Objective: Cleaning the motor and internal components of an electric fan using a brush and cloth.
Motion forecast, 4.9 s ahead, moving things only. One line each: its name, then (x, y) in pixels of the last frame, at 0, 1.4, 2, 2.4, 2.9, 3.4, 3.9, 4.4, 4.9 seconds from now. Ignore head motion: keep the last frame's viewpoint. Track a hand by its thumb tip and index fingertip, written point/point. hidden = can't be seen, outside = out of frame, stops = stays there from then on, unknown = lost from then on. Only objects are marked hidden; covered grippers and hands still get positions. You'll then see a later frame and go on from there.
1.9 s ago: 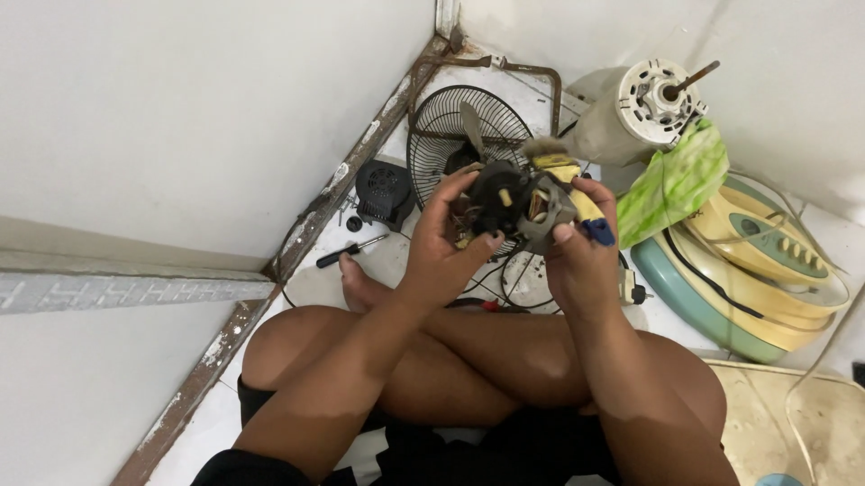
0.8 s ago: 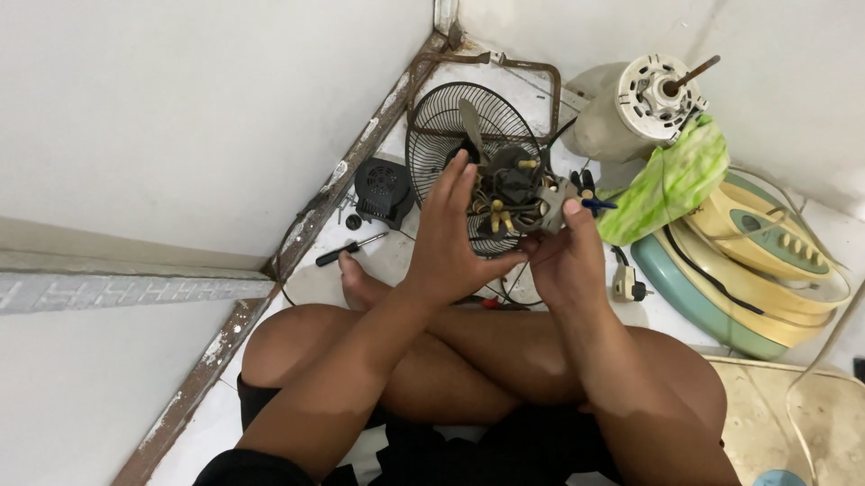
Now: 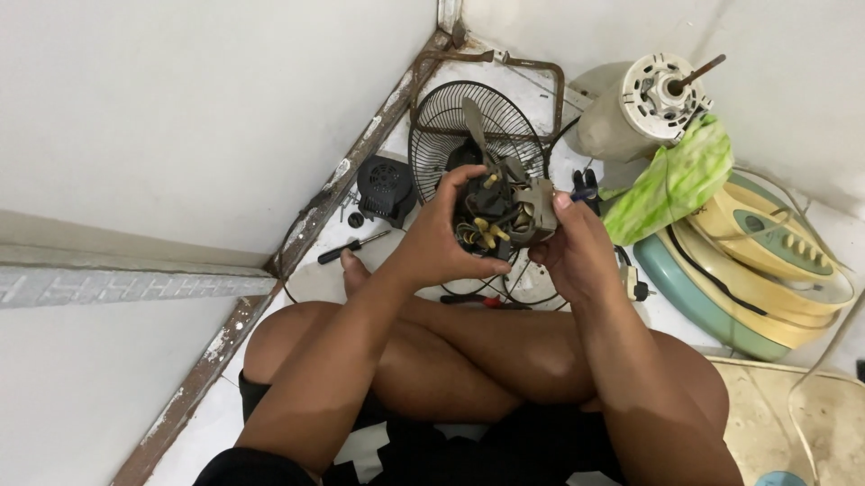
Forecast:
grey fan motor stator with wires: (507, 212) (474, 173) (466, 178) (467, 180) (473, 179) (473, 177) (469, 177) (468, 176) (446, 186)
yellow paintbrush with blue tip: (578, 197) (621, 194) (571, 209) (578, 205) (583, 201) (670, 185) (690, 180) (768, 201) (499, 251)
green cloth: (677, 180) (677, 180) (677, 180) (677, 180) (677, 180) (677, 180) (666, 181) (710, 143) (490, 192)
left hand: (508, 269)/(482, 166) (456, 198)/(442, 169) (465, 195)/(435, 169) (461, 193)/(430, 168) (467, 196)/(429, 172) (461, 192)/(434, 168) (456, 190)/(428, 166) (455, 190)/(431, 165) (463, 195)/(433, 164)
right hand: (568, 192)/(530, 201) (647, 208)/(643, 186) (594, 223)/(584, 211) (599, 216)/(591, 203) (598, 215)/(589, 203) (690, 183)/(677, 180) (678, 187)/(689, 171) (758, 165)/(757, 161) (501, 237)/(485, 203)

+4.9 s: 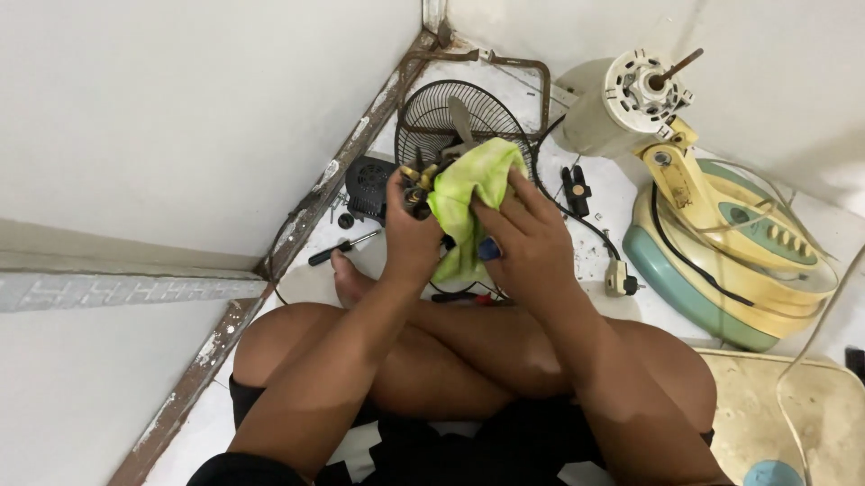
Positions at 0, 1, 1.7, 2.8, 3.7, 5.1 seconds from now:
grey fan motor stator with wires: (435, 186) (410, 172) (426, 181) (438, 181) (435, 174) (445, 184)
yellow paintbrush with blue tip: (489, 250) (462, 254) (480, 239) (500, 237) (481, 235) (489, 223)
green cloth: (472, 192) (451, 189) (468, 185) (471, 207) (462, 201) (475, 198)
left hand: (452, 195)/(422, 165) (424, 178)/(402, 158) (447, 188)/(416, 162) (452, 197)/(430, 169) (451, 191)/(414, 156) (469, 209)/(428, 162)
right hand: (491, 236)/(473, 202) (468, 247)/(450, 202) (474, 242)/(468, 192) (495, 219)/(492, 184) (488, 229)/(477, 179) (495, 220)/(495, 166)

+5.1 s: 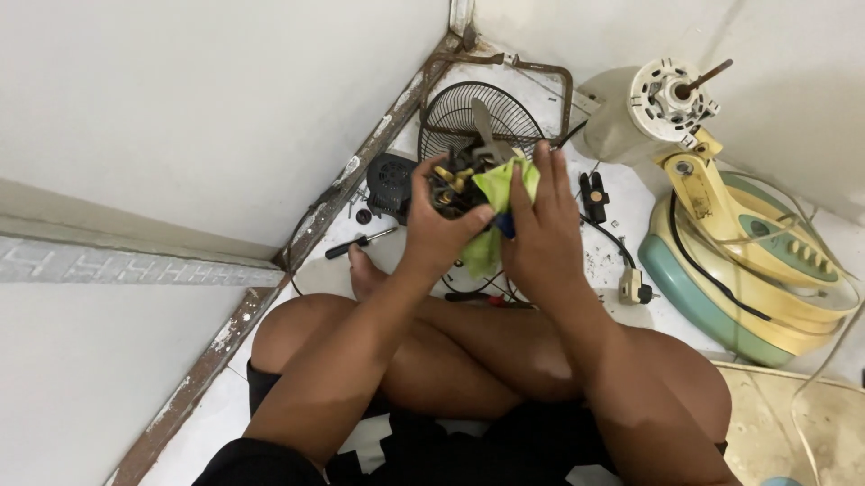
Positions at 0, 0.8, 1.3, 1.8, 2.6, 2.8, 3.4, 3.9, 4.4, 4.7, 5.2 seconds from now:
grey fan motor stator with wires: (464, 184) (473, 174) (486, 189) (498, 203) (479, 188) (478, 184) (478, 183) (490, 198) (502, 208) (500, 205) (507, 220)
yellow paintbrush with blue tip: (506, 224) (596, 229) (574, 232) (569, 232) (574, 211) (570, 225) (620, 211) (561, 235) (592, 222) (581, 223) (589, 223)
green cloth: (497, 196) (580, 182) (545, 201) (537, 226) (532, 256) (530, 256) (552, 210) (527, 228) (539, 231) (535, 236) (539, 250)
left hand: (486, 210)/(446, 161) (428, 191)/(464, 167) (445, 201)/(480, 175) (464, 212)/(487, 182) (432, 196)/(475, 174) (429, 194)/(471, 171) (435, 193)/(467, 166) (454, 210)/(478, 180) (470, 224)/(481, 180) (464, 219)/(478, 180) (475, 234)/(482, 181)
right hand: (511, 221)/(515, 167) (602, 199)/(642, 137) (562, 217)/(558, 175) (555, 240)/(541, 205) (565, 230)/(573, 199) (557, 238)/(570, 208) (590, 220)/(587, 202) (544, 246)/(539, 206) (558, 234)/(573, 195) (549, 228)/(561, 201) (551, 231)/(568, 214)

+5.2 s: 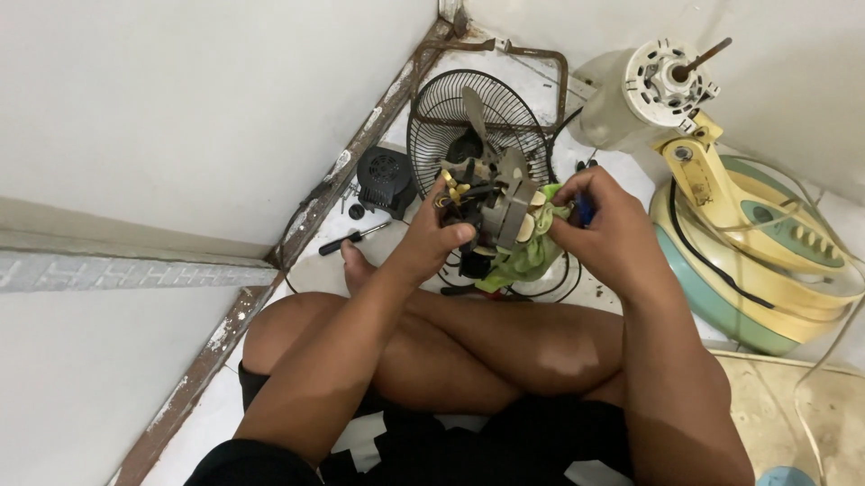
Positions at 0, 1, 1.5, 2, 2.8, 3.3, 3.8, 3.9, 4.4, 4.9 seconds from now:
grey fan motor stator with wires: (500, 211) (472, 185) (458, 177) (470, 184) (484, 191) (452, 171) (467, 190) stops
yellow paintbrush with blue tip: (584, 211) (623, 243) (622, 185) (568, 228) (577, 234) (598, 218) (571, 229) (570, 225) (602, 231) (606, 229)
green cloth: (534, 240) (530, 207) (519, 200) (522, 211) (540, 210) (519, 200) (540, 202) (540, 200) (540, 213) (526, 217)
left hand: (467, 226)/(473, 171) (431, 195)/(472, 170) (418, 186)/(454, 160) (432, 202)/(437, 149) (454, 223)/(449, 150) (413, 192)/(419, 139) (434, 219)/(428, 145) (434, 216)/(427, 142) (434, 212)/(428, 139) (426, 212)/(425, 141)
right hand: (545, 220)/(562, 202) (619, 192)/(632, 175) (616, 202)/(614, 173) (570, 245)/(560, 217) (602, 256)/(598, 218) (628, 227)/(624, 205) (594, 240)/(592, 224) (593, 235)/(590, 220) (643, 240)/(637, 224) (641, 240)/(639, 224)

